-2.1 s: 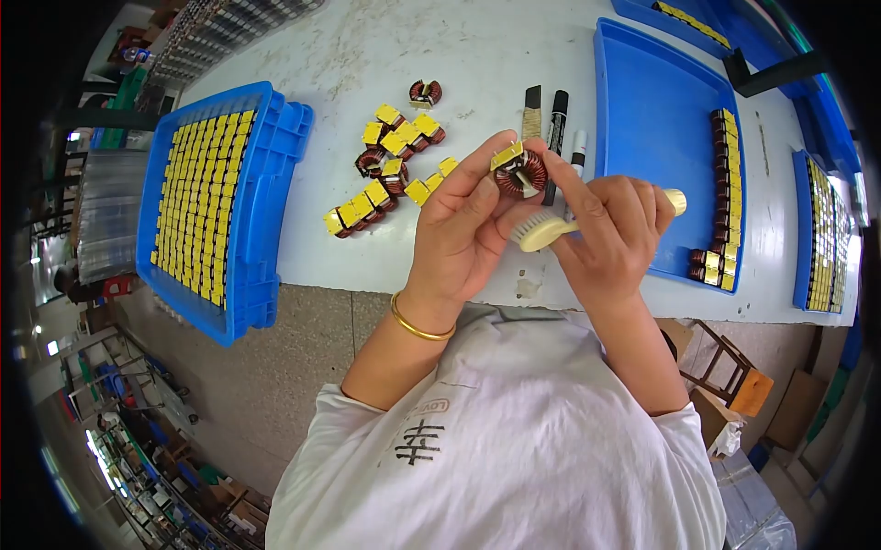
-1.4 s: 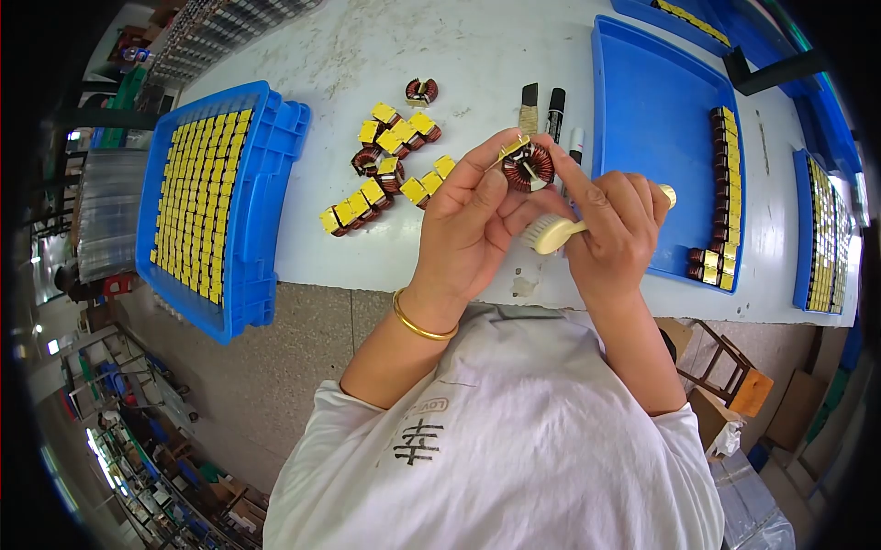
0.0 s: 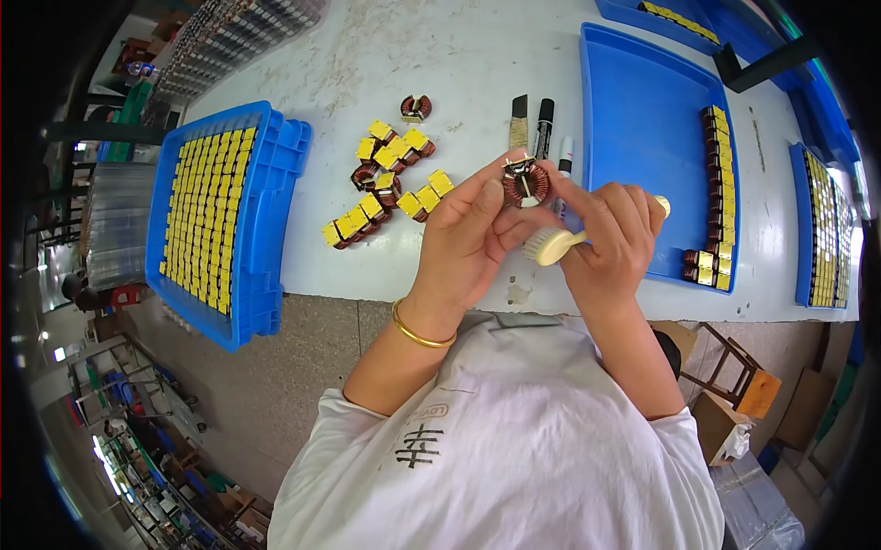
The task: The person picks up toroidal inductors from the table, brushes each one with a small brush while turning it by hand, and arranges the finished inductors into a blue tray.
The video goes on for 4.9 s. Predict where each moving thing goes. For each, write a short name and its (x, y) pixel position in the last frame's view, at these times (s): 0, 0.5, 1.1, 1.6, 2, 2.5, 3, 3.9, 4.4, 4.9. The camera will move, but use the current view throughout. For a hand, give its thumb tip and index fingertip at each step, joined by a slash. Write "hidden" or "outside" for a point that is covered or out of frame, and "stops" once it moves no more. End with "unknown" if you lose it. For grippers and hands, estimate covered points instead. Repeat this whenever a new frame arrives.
cream plastic brush: (595, 232) (611, 238) (631, 239) (718, 277) (764, 290) (764, 294) (763, 292) (763, 291) (757, 293) (750, 246)
copper toroidal inductor with yellow base: (524, 183) (543, 189) (568, 188) (682, 90) (714, 102) stops
left hand: (488, 179)/(523, 155) (506, 183)/(538, 158) (543, 184)/(558, 156) (680, 89)/(681, 77) (703, 98)/(710, 94) (711, 146)/(704, 140) (720, 156)/(707, 158) (715, 143)/(703, 145) (732, 163)/(685, 167) outside
right hand: (567, 218)/(555, 173) (577, 220)/(577, 189) (596, 222)/(601, 190) (679, 235)/(707, 221) (745, 243)/(767, 238) (766, 261)/(772, 260) (765, 259)/(769, 259) (762, 257)/(768, 256) (746, 276)/(754, 250) (728, 234)/(730, 206)

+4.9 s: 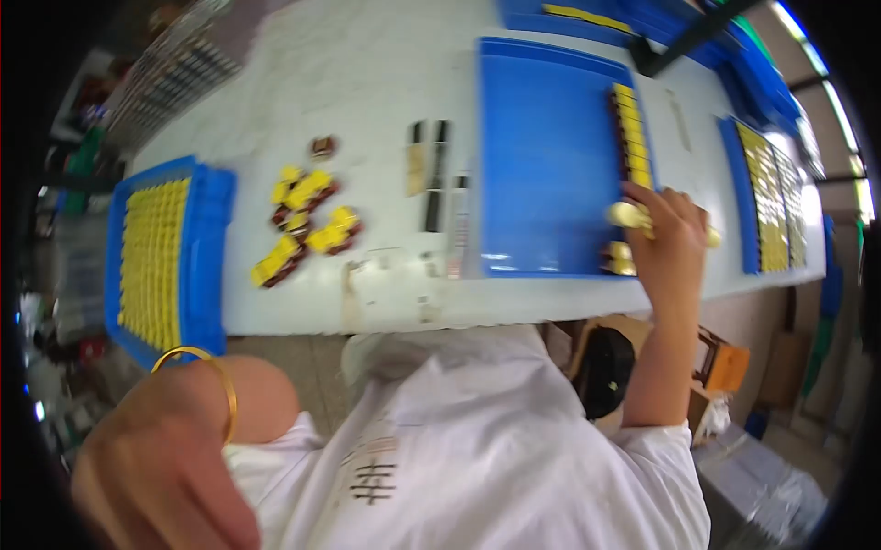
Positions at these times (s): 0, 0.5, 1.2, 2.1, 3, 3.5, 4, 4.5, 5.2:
cream plastic brush: (663, 225) (629, 219) (631, 194) (394, 186) (435, 189) (417, 198) (478, 180) (410, 213) (440, 185)
copper toroidal inductor with yellow base: (263, 276) (263, 276) (263, 276) (259, 275) (329, 216) (348, 207) (346, 211) (349, 207) (374, 216)
left hand: outside (127, 526)/(143, 509) (181, 447)/(173, 429) (271, 286)/(250, 260) (289, 221)/(326, 178) (312, 220)/(346, 173) (311, 220)/(341, 172) (322, 219)/(344, 182) (338, 213)/(369, 179)
right hand: (637, 218)/(634, 190) (603, 213)/(594, 184) (598, 178)/(595, 148) (368, 160)/(382, 185) (400, 159)/(419, 189) (384, 170)/(396, 194) (449, 143)/(468, 180) (368, 191)/(390, 212) (401, 151)/(425, 182)

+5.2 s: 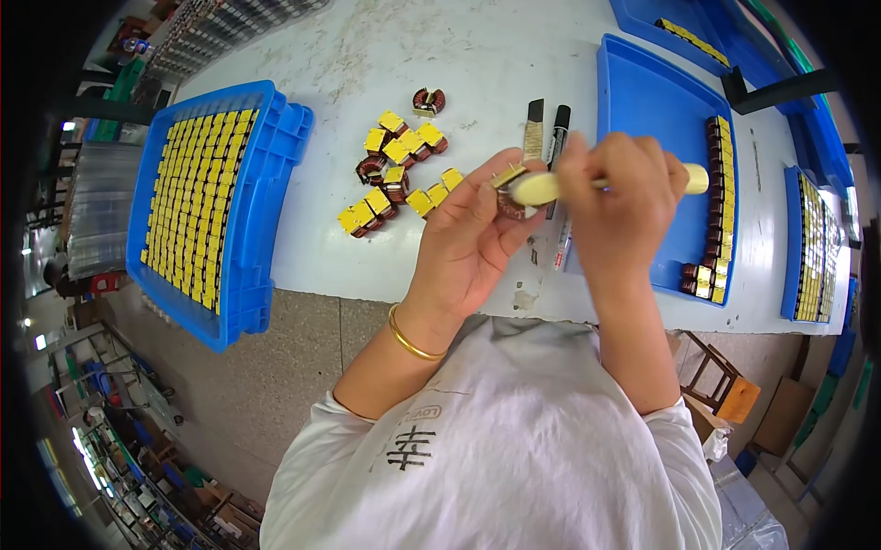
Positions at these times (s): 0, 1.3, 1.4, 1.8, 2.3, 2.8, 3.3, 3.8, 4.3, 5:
cream plastic brush: (608, 183) (603, 209) (630, 183) (574, 217) (613, 219) (616, 186) (635, 204) (612, 203) (643, 180) (613, 205)
copper toroidal inductor with yellow base: (516, 192) (512, 183) (500, 179) (504, 166) (498, 170) (511, 182) (517, 184) (522, 185) (519, 193) (496, 182)
left hand: (480, 180)/(511, 151) (492, 191)/(514, 153) (484, 183)/(497, 145) (482, 168)/(497, 145) (465, 171)/(494, 136) (482, 194)/(506, 145) unknown
right hand: (571, 135)/(594, 175) (563, 166)/(586, 202) (579, 150)/(613, 179) (523, 200)/(532, 173) (569, 188)/(595, 216) (578, 146)/(597, 180) (610, 166)/(622, 201) (578, 165)/(599, 198) (610, 139)/(625, 175) (538, 194)/(584, 196)

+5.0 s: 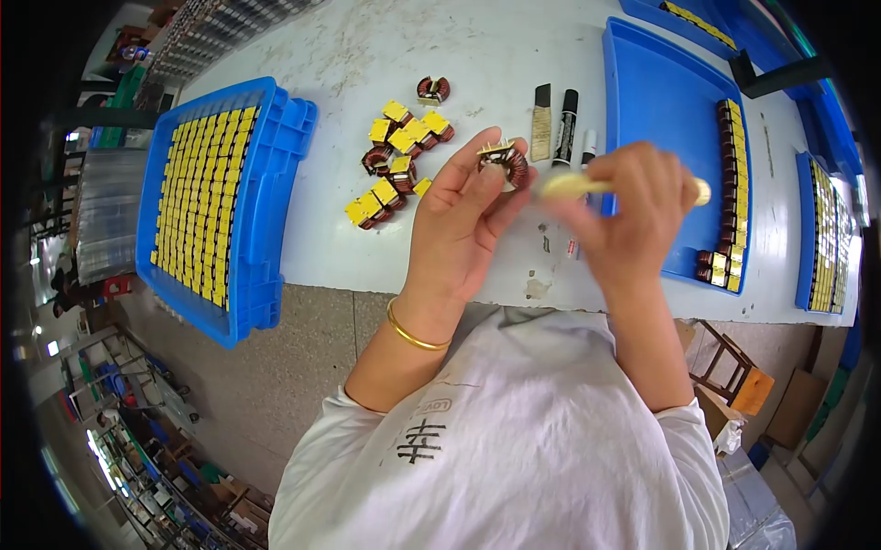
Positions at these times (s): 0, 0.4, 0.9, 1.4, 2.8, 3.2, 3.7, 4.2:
cream plastic brush: (625, 188) (587, 214) (591, 219) (591, 218) (588, 223) stops
copper toroidal inductor with yellow base: (504, 168) (515, 168) (520, 166) (520, 169) (518, 179) (521, 187) stops
left hand: (487, 165)/(494, 132) (478, 170)/(502, 135) (488, 171)/(508, 135) (485, 170)/(506, 138) (483, 168)/(515, 153) (485, 166)/(521, 154) (486, 164)/(519, 158) (492, 166)/(516, 160)
right hand: (547, 178)/(594, 179) (530, 192)/(541, 154) (534, 187)/(547, 151) (533, 191)/(548, 153) (551, 211)/(551, 174) (552, 216)/(562, 185) (548, 217)/(559, 189) (543, 216)/(557, 187)

